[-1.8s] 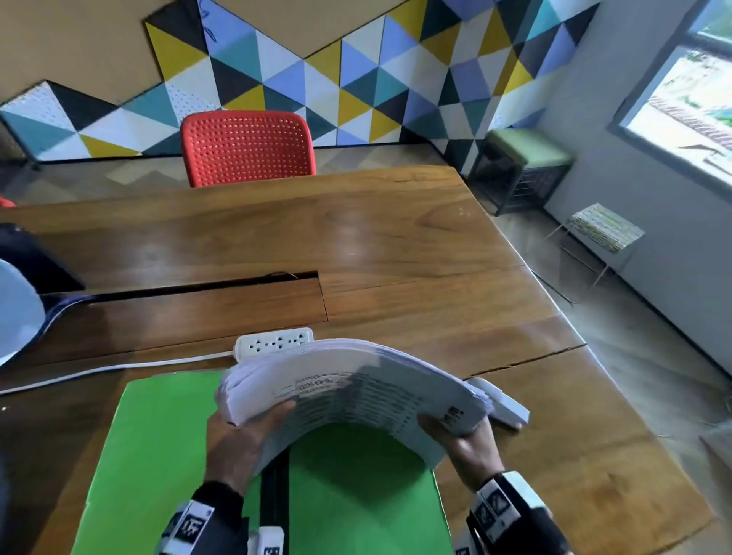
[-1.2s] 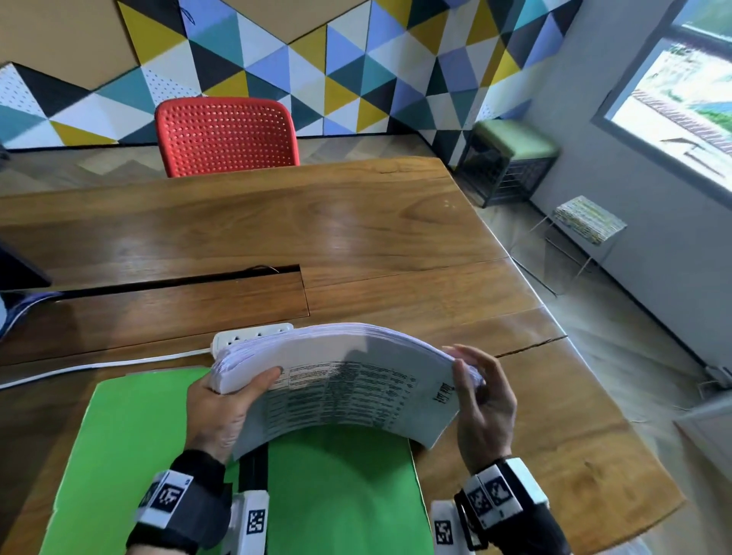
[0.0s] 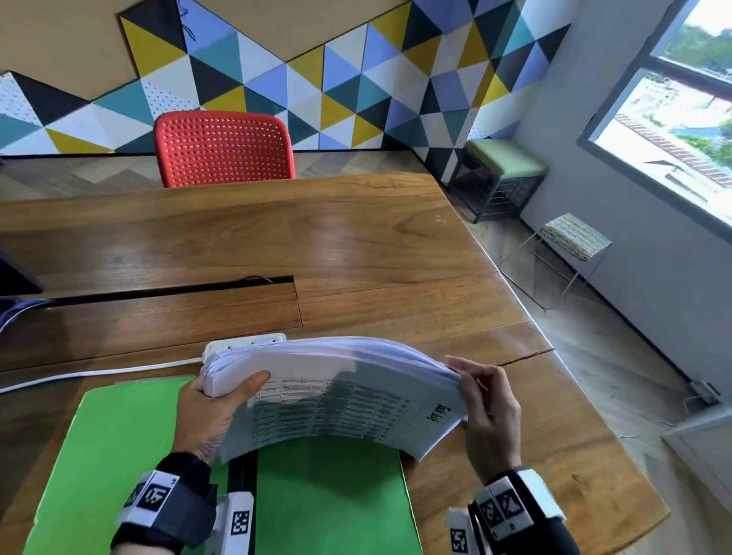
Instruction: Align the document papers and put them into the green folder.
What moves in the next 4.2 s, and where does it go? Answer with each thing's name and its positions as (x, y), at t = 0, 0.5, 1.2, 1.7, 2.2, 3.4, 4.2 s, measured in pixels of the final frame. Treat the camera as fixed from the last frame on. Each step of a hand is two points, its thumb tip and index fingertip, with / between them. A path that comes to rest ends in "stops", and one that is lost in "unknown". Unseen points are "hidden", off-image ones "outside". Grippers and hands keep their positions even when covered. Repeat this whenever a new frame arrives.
stack of printed papers: (340, 392) (336, 393) (328, 394) (331, 398) (328, 397) (335, 338) (303, 353)
left hand: (265, 381)/(250, 363) (260, 389)/(244, 365) (259, 396)/(243, 370) (259, 391)/(241, 369) (266, 387)/(255, 369) (316, 380)/(305, 370) (310, 392)/(286, 395)
right hand: (466, 378)/(458, 375) (421, 397)/(421, 392) (434, 392)/(435, 389) (451, 381)/(453, 386) (373, 389)/(384, 312) (351, 396)/(363, 404) (392, 365)/(405, 382)

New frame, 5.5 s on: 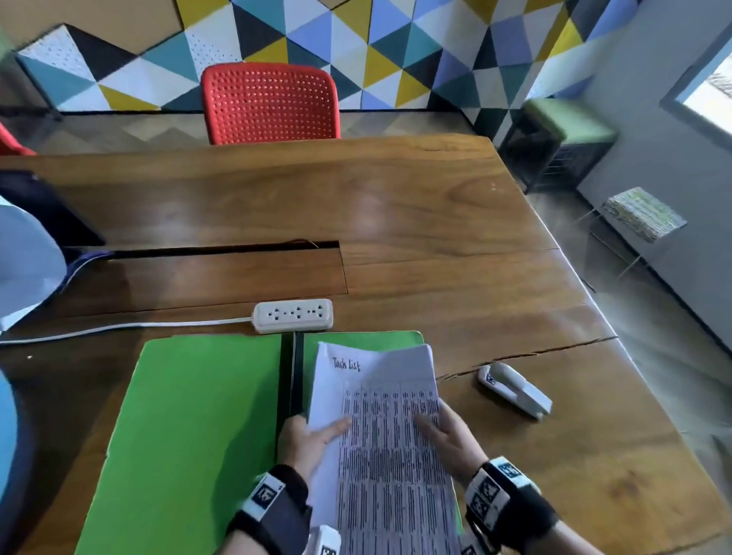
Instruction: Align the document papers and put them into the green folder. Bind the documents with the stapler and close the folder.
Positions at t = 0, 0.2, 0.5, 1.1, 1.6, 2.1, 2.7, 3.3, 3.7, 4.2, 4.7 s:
stack of printed papers: (383, 455) (381, 439) (375, 431) (375, 437) (375, 437) (375, 437) (374, 438) (371, 448) (373, 456) (374, 447) (374, 447)
green folder: (280, 444) (280, 444) (280, 444) (280, 444) (280, 444) (280, 444) (280, 444) (280, 444) (280, 444) (280, 444) (289, 466)
white stapler: (516, 390) (516, 390) (516, 390) (516, 390) (516, 390) (505, 362) (363, 310) (340, 318) (345, 314) (484, 356) (492, 371)
left hand: (360, 412)/(306, 418) (350, 401)/(306, 405) (327, 338)/(318, 320) (318, 347)/(324, 342) (312, 355)/(312, 351) (318, 348)/(317, 353) (326, 340)/(324, 351) (325, 364)/(312, 350) (325, 375)/(317, 393) (276, 367)/(262, 368) (130, 459)/(100, 479)
right hand: (414, 415)/(409, 400) (415, 395)/(420, 387) (413, 332)/(412, 313) (400, 344)/(394, 344) (542, 368)/(553, 409) (509, 344)/(501, 364) (352, 295)/(360, 295) (334, 283)/(332, 305) (347, 270)/(339, 298) (473, 346)/(490, 356) (428, 426)/(441, 450)

